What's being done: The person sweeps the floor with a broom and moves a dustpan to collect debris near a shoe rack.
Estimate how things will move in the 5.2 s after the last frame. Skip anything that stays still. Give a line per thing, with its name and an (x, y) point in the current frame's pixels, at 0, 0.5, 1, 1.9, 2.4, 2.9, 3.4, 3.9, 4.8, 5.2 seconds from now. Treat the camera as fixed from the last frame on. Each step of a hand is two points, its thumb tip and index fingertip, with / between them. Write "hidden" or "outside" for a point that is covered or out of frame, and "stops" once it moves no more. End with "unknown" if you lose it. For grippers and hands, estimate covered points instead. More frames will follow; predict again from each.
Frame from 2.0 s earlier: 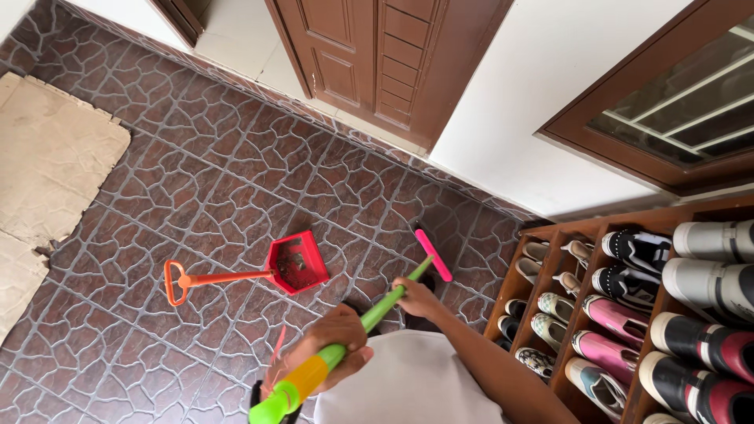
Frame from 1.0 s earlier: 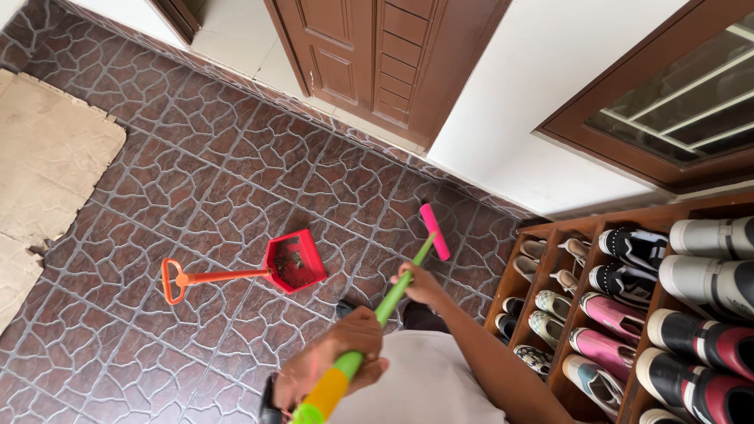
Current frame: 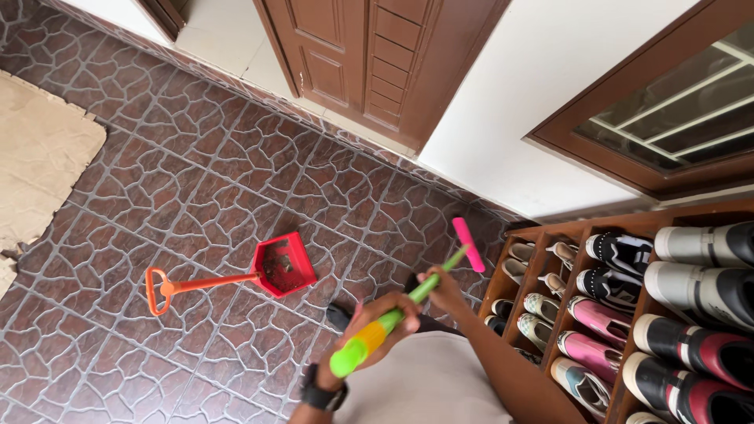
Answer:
green broom with pink head: (418, 293) (365, 296) (438, 269) (531, 293) (481, 355) (410, 403) (326, 327) (321, 362) outside outside
red dustpan with long orange handle: (270, 271) (270, 271) (281, 260) (281, 217) (328, 165) (331, 160) (323, 181) stops
left hand: (418, 326)/(412, 319) (369, 335)/(355, 323) (200, 276)/(182, 266) (223, 184)/(224, 191) (274, 128)/(277, 133) (291, 94)/(290, 83) (313, 322)/(349, 302) (299, 374)/(296, 361) outside outside
right hand: (418, 276)/(427, 278) (362, 285)/(375, 286) (412, 252)/(415, 255) (496, 266)/(492, 272) (459, 316)/(458, 318) (395, 364)/(395, 365) (331, 333)/(341, 330) (319, 362)/(333, 357) outside outside

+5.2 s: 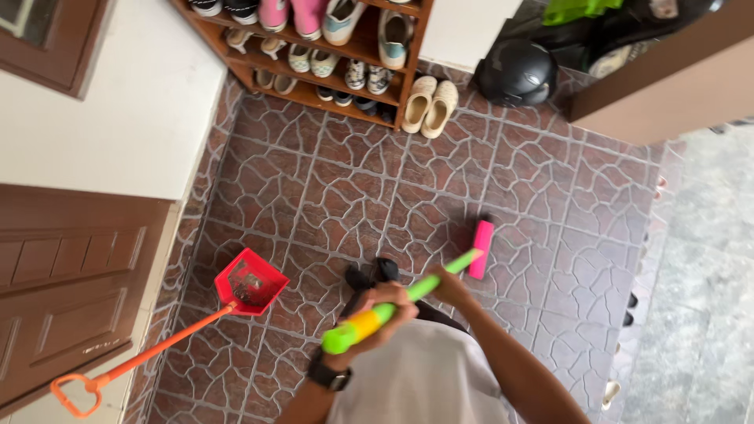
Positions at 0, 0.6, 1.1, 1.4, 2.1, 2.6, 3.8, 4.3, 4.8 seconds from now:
green broom with pink head: (421, 287) (424, 305) (343, 302) (359, 317) (340, 318) (466, 301) (419, 285) (529, 267) (465, 274)
left hand: (411, 308)/(405, 305) (397, 330)/(392, 323) (324, 358)/(296, 359) (318, 380)/(302, 374) (319, 393)/(287, 401) (473, 347)/(460, 336) (451, 345)/(418, 356) (544, 321)/(539, 309) (528, 344)/(482, 342)
right hand: (422, 284)/(424, 270) (432, 304)/(436, 291) (345, 287)/(354, 283) (381, 300)/(382, 285) (358, 303)/(357, 291) (460, 283)/(461, 272) (417, 270)/(414, 259) (517, 251)/(513, 235) (454, 265)/(448, 254)

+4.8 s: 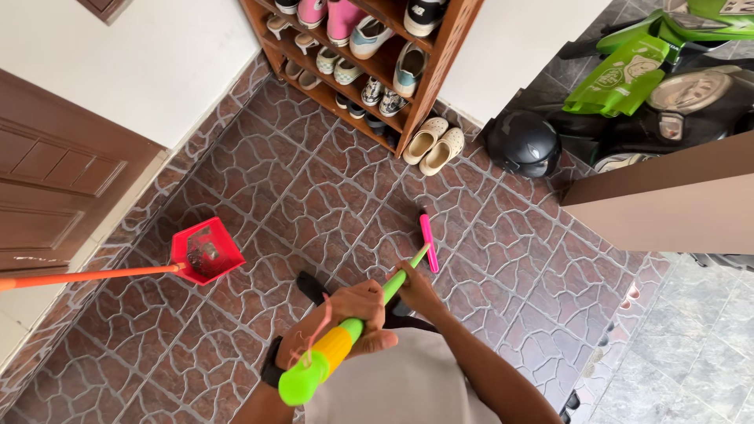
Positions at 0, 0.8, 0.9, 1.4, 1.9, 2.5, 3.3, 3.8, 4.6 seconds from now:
green broom with pink head: (392, 285) (433, 263) (406, 268) (398, 259) (307, 284) (298, 300) (278, 295) (166, 275) (212, 239)
left hand: (397, 346)/(361, 334) (426, 285)/(419, 284) (406, 293)/(390, 298) (379, 295)/(370, 292) (270, 324)/(248, 328) (243, 336)/(228, 334) (209, 321)/(194, 327) (88, 345)/(45, 355) (161, 266)/(139, 279)
right hand: (398, 283)/(396, 270) (435, 263)/(433, 242) (411, 264)/(409, 247) (407, 241)/(406, 232) (324, 275)/(329, 266) (323, 288)/(327, 283) (311, 291)/(320, 281) (199, 272)/(212, 268) (241, 242)/(249, 236)

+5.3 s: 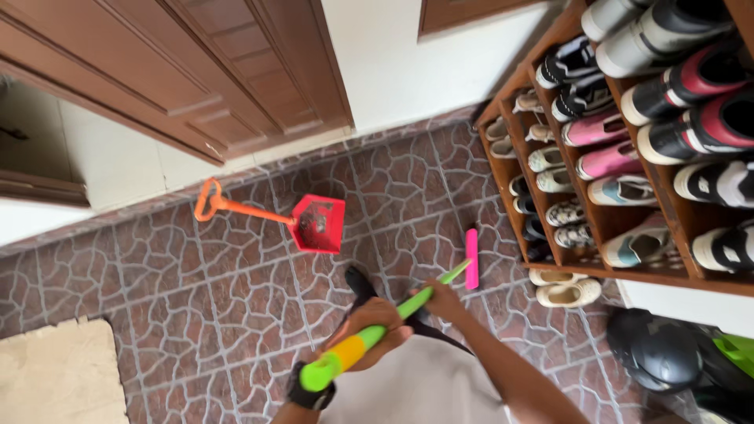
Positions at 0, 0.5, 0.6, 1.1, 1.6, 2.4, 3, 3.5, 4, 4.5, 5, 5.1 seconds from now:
green broom with pink head: (413, 303) (364, 286) (388, 280) (335, 267) (396, 238) (409, 216) (373, 223) (366, 202) (356, 247) (410, 234) (413, 245) (428, 246)
left hand: (407, 335)/(392, 329) (338, 329)/(316, 325) (356, 319)/(338, 312) (316, 298)/(293, 303) (371, 261)/(363, 255) (411, 238)/(393, 239) (377, 236)/(362, 241) (365, 219)/(351, 215) (360, 279)/(332, 286) (406, 248)/(395, 249) (427, 274)/(412, 256) (425, 263)/(418, 254)
right hand: (412, 294)/(423, 292) (372, 283)/(385, 279) (404, 274)/(410, 265) (339, 264)/(353, 264) (410, 238)/(417, 235) (408, 221)/(411, 215) (370, 226)/(376, 220) (367, 199)/(370, 186) (361, 252)/(369, 246) (407, 233)/(413, 227) (409, 251)/(413, 245) (431, 249)/(434, 242)

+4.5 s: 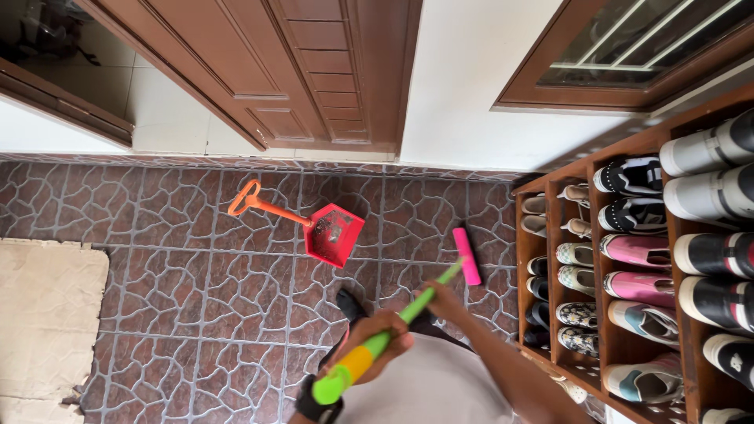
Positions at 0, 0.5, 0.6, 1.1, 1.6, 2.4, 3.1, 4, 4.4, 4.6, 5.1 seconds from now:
green broom with pink head: (416, 306) (417, 326) (431, 327) (425, 352) (315, 373) (388, 397) (430, 405) (363, 397) (352, 370) (355, 351) (570, 322)
left hand: (411, 342)/(399, 338) (426, 401)/(417, 375) (427, 376)/(422, 360) (410, 402)/(407, 393) outside outside outside outside outside outside (261, 196)/(239, 176)
right hand: (412, 292)/(419, 288) (409, 313)/(414, 308) (430, 317)/(436, 310) (427, 330)/(436, 325) (313, 333)/(324, 329) (391, 365)/(396, 362) (438, 380)/(439, 374) (372, 368)/(378, 360) (352, 343)/(362, 342) (350, 321)/(361, 321) (514, 308)/(510, 307)

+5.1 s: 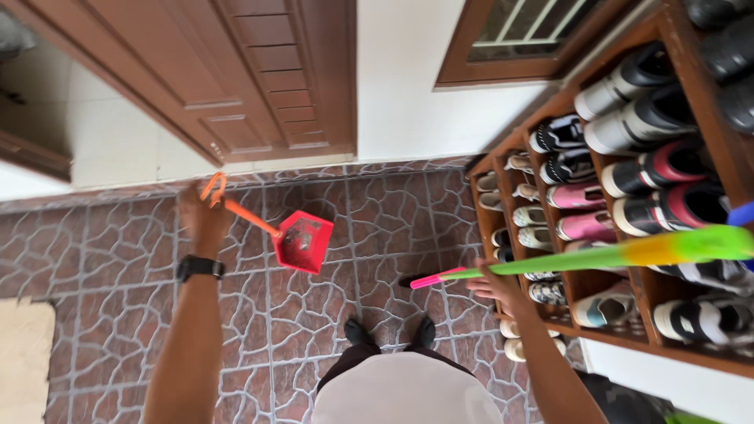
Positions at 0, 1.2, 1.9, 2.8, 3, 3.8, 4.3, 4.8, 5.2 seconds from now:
green broom with pink head: (530, 265) (522, 285) (523, 294) (518, 381) (445, 395) outside outside outside outside
red dustpan with long orange handle: (291, 238) (290, 315) (299, 358) (302, 363) stops
left hand: (225, 199)/(200, 182) (189, 318)/(187, 310) (195, 399)/(186, 393) outside/(275, 422) outside outside outside outside outside
right hand: (481, 263)/(477, 265) (481, 280)/(480, 287) (475, 297)/(476, 300) (493, 373)/(487, 360) (450, 384)/(446, 373) outside outside outside outside

